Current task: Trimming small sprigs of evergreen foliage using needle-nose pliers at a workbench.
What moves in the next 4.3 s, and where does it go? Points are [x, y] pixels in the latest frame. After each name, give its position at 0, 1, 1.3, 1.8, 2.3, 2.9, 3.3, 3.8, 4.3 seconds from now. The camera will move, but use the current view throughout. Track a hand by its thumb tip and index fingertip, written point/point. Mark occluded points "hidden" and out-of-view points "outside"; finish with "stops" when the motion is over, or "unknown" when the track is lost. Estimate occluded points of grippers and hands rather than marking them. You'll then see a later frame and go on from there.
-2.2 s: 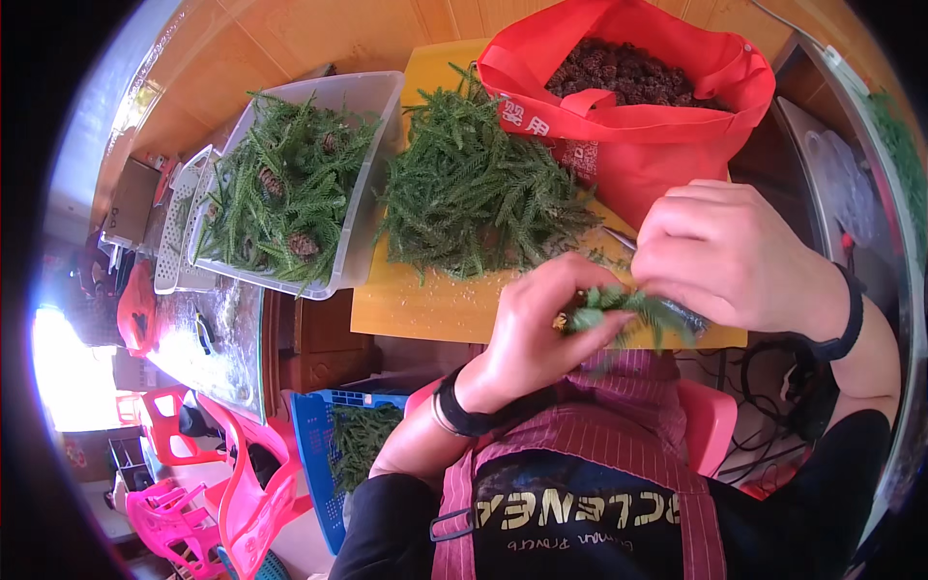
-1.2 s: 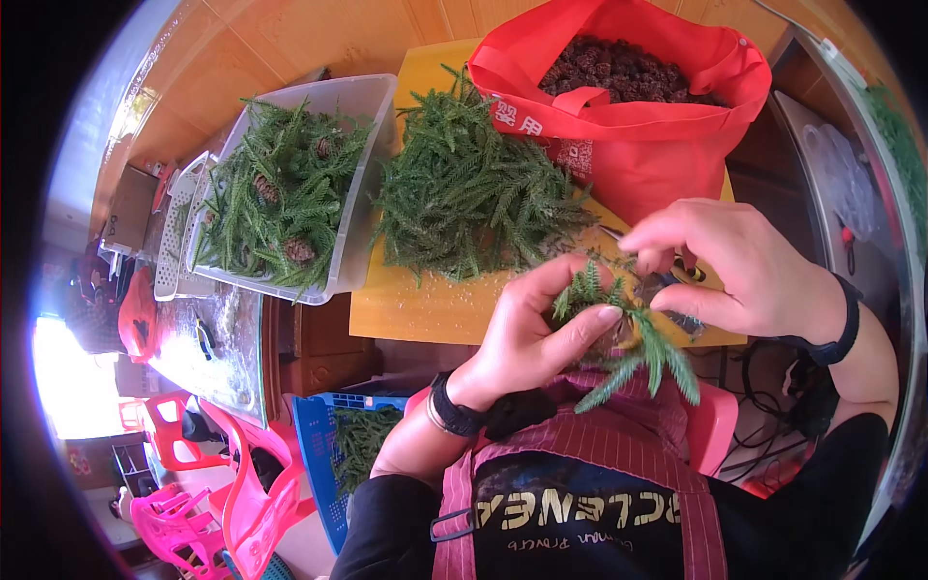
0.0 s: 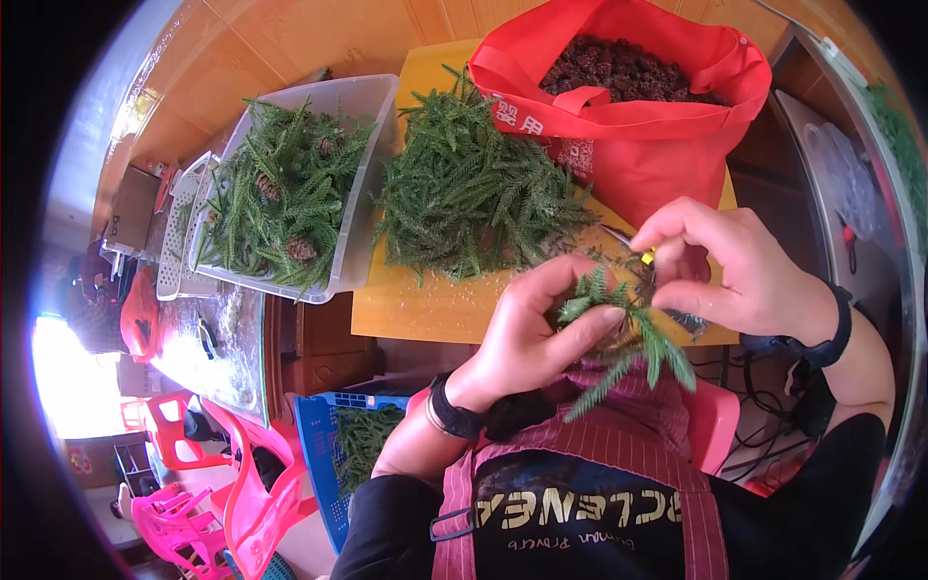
evergreen sprig with pine cone: [626, 331] [625, 338] [621, 343] [632, 319] [635, 319] [630, 297] [612, 283] [609, 288] [605, 292]
yellow and black needle-nose pliers: [644, 255] [644, 255] [644, 255] [644, 255] [644, 255] [655, 261] [683, 256] [707, 294] [697, 299]
left hand: [612, 313]/[610, 290] [613, 302]/[614, 294] [619, 308]/[623, 301] [614, 295]/[613, 280] [616, 292]/[616, 282] [616, 301]/[612, 269] [592, 295]/[595, 270] [579, 281]/[585, 264] [585, 284]/[584, 264]
right hand: [659, 282]/[664, 267] [656, 289]/[649, 281] [657, 300]/[655, 286] [667, 275]/[654, 267] [670, 274]/[657, 271] [672, 295]/[676, 268] [704, 284]/[715, 277] [718, 327]/[740, 320] [707, 327]/[732, 320]

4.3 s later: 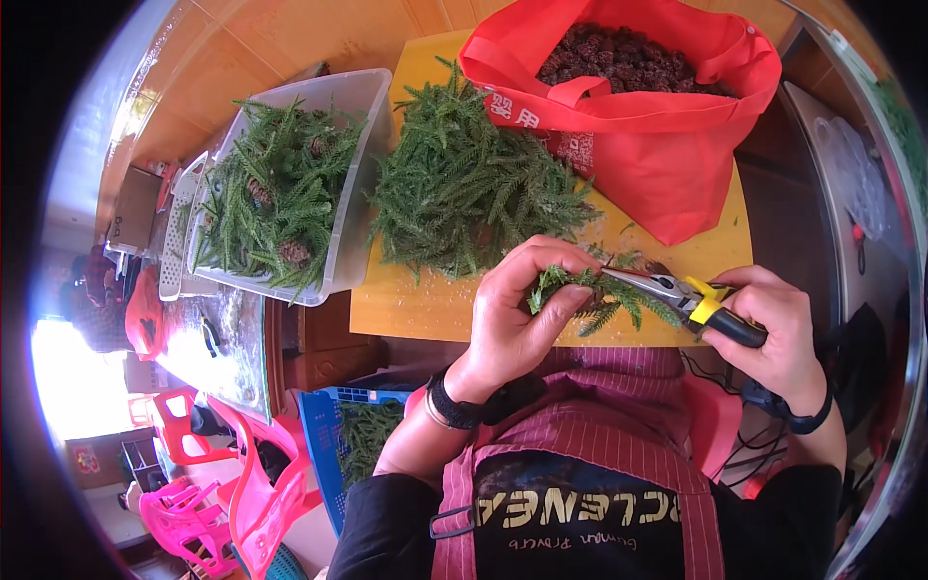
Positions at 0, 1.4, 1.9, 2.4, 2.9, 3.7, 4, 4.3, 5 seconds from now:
evergreen sprig with pine cone: [602, 296] [589, 347] [595, 360] [577, 320] [588, 314] [593, 317] [595, 324] [598, 324] [565, 308]
yellow and black needle-nose pliers: [699, 304] [709, 373] [698, 402] [711, 370] [690, 300] [703, 313] [705, 314] [705, 304] [712, 297]
left hand: [581, 287]/[580, 266] [602, 355]/[593, 332] [599, 374]/[596, 349] [555, 316]/[560, 296] [570, 303]/[566, 281] [578, 304]/[573, 287] [578, 310]/[572, 293] [584, 318]/[579, 289] [589, 317]/[574, 293]
right hand: [709, 332]/[736, 326] [738, 401]/[722, 395] [764, 412]/[738, 466] [726, 421]/[729, 394] [711, 340]/[736, 319] [712, 355]/[752, 338] [714, 354]/[752, 337] [718, 342]/[749, 322] [733, 321]/[766, 309]

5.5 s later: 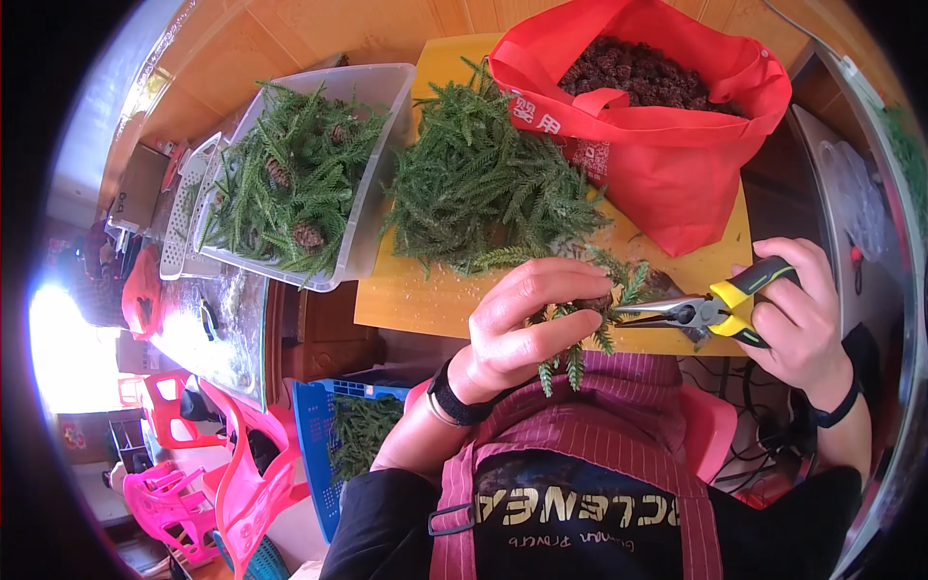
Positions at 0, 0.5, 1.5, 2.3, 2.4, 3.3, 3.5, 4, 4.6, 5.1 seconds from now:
evergreen sprig with pine cone: [592, 304] [593, 303] [601, 285] [587, 283] [586, 283] [524, 241] [349, 182] [218, 110] hidden hidden
yellow and black needle-nose pliers: [721, 309] [714, 308] [699, 263] [643, 229] [644, 229] [678, 226] [689, 234] [687, 245] [731, 273] [716, 284]
left hand: [588, 335]/[598, 315] [593, 334]/[600, 314] [565, 258]/[588, 238] [562, 261]/[562, 246] [561, 262]/[562, 249] [499, 241]/[504, 235] [304, 176]/[313, 163] [174, 130]/[184, 124] [418, 193]/[437, 164] [605, 264]/[608, 258]
right hand: [742, 326]/[770, 308] [744, 324]/[770, 312] [686, 323]/[703, 290] [629, 291]/[646, 276] [630, 290]/[643, 272] [661, 286]/[660, 253] [678, 288]/[668, 263] [682, 291]/[671, 278] [744, 298]/[752, 296] [727, 313]/[742, 306]

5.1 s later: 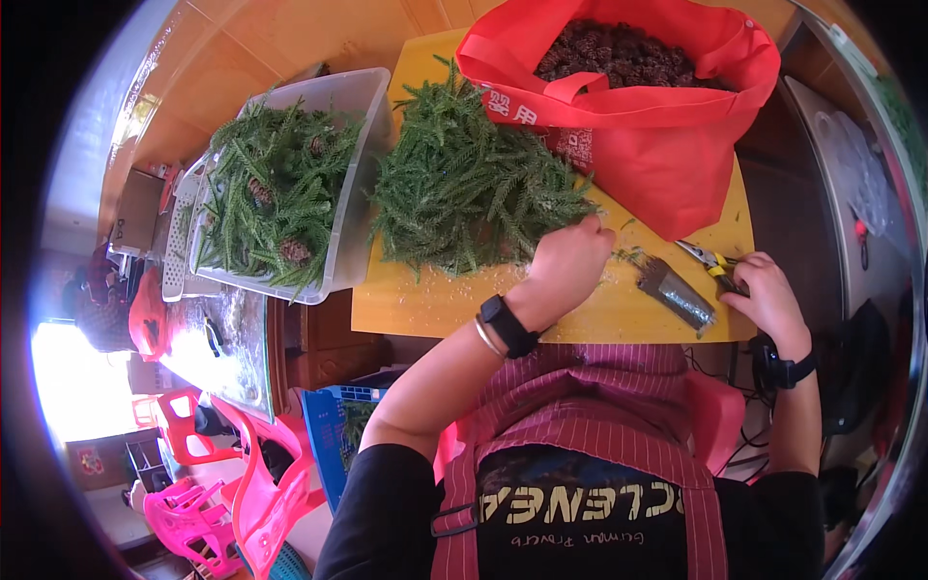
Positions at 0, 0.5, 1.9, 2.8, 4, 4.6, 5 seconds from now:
small brown pine cone: hidden hidden [589, 254] [589, 277] [590, 294] [605, 318] [602, 316]
short thin wire: hidden hidden [634, 261] [610, 278] [605, 284] hidden hidden
left hand: [599, 254]/[602, 247] [595, 245]/[590, 245] [577, 259]/[585, 233] [602, 307]/[592, 253] [568, 284]/[584, 271] [596, 314]/[605, 305] [591, 308]/[605, 297]
right hand: [730, 296]/[744, 288] [656, 260]/[659, 244] [657, 275]/[657, 264] [623, 285]/[627, 274] [630, 290]/[622, 272] [641, 318]/[608, 285] [638, 274]/[618, 238]

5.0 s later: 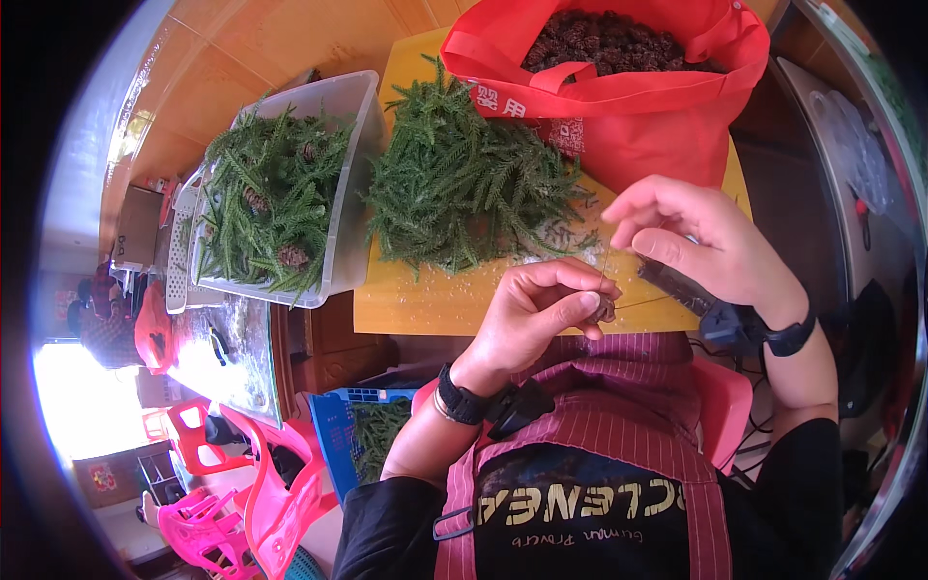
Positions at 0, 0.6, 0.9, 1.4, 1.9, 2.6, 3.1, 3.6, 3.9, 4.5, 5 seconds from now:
yellow and black needle-nose pliers: [729, 255] [729, 255] [729, 255] [729, 255] [729, 255] [729, 255] [719, 252] [732, 272] [696, 278] [675, 280] [674, 281]
small brown pine cone: [602, 306] [610, 309] [608, 308] [614, 310] [614, 301] [611, 291] [592, 277] [586, 264] [583, 267] [576, 259] [571, 258]
short thin wire: hidden [619, 281] hidden hidden hidden [621, 274] [594, 242] [591, 227] [586, 231] [575, 226] [568, 224]
left hand: [590, 298]/[604, 287] [596, 301]/[611, 291] [586, 295]/[602, 282] [599, 301]/[612, 288] [600, 300]/[613, 281] [601, 283]/[605, 266] [576, 270]/[588, 247] [566, 260]/[581, 235] [564, 268]/[576, 236] [555, 258]/[562, 227] [550, 262]/[553, 229]
right hand: [635, 261]/[614, 226] [627, 257]/[619, 258] [638, 329]/[613, 277] [628, 321]/[641, 298] [632, 305]/[636, 290] [632, 286]/[629, 263] [736, 284]/[742, 258] [749, 304]/[750, 296] [714, 320]/[716, 297] [683, 321]/[699, 309] [692, 321]/[695, 306]

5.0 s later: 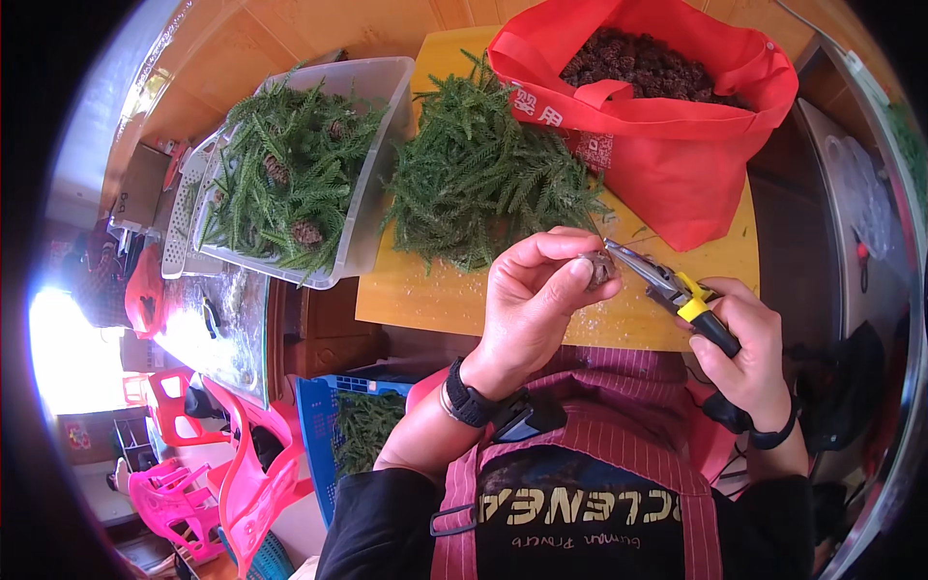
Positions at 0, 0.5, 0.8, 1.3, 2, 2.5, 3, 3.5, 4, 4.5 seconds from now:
yellow and black needle-nose pliers: [689, 302] [694, 300] [693, 296] [687, 292] [688, 288] [683, 293] [722, 278] [706, 277] [706, 277] hidden
small brown pine cone: [597, 270] [599, 272] [597, 266] [593, 255] [594, 248] [592, 244] [566, 257] [598, 298] [611, 260] [623, 221]
loose evergreen sprig: hidden hidden hidden hidden hidden hidden hidden hidden [557, 187] [571, 206]
left hand: [576, 271]/[583, 239] [578, 275]/[585, 244] [582, 272]/[588, 241] [585, 257]/[583, 245] [577, 242]/[581, 225] [587, 258]/[582, 243] [572, 270]/[567, 233] [597, 316]/[585, 291] [542, 268]/[543, 231] [562, 254]/[538, 213]
right hand: [700, 341]/[702, 328] [703, 338]/[709, 323] [701, 333]/[720, 324] [695, 325]/[716, 317] [696, 318]/[715, 310] [684, 327]/[706, 324] [736, 303]/[747, 295] [642, 306]/[631, 279] [591, 172]/[587, 175] [616, 204]/[594, 207]

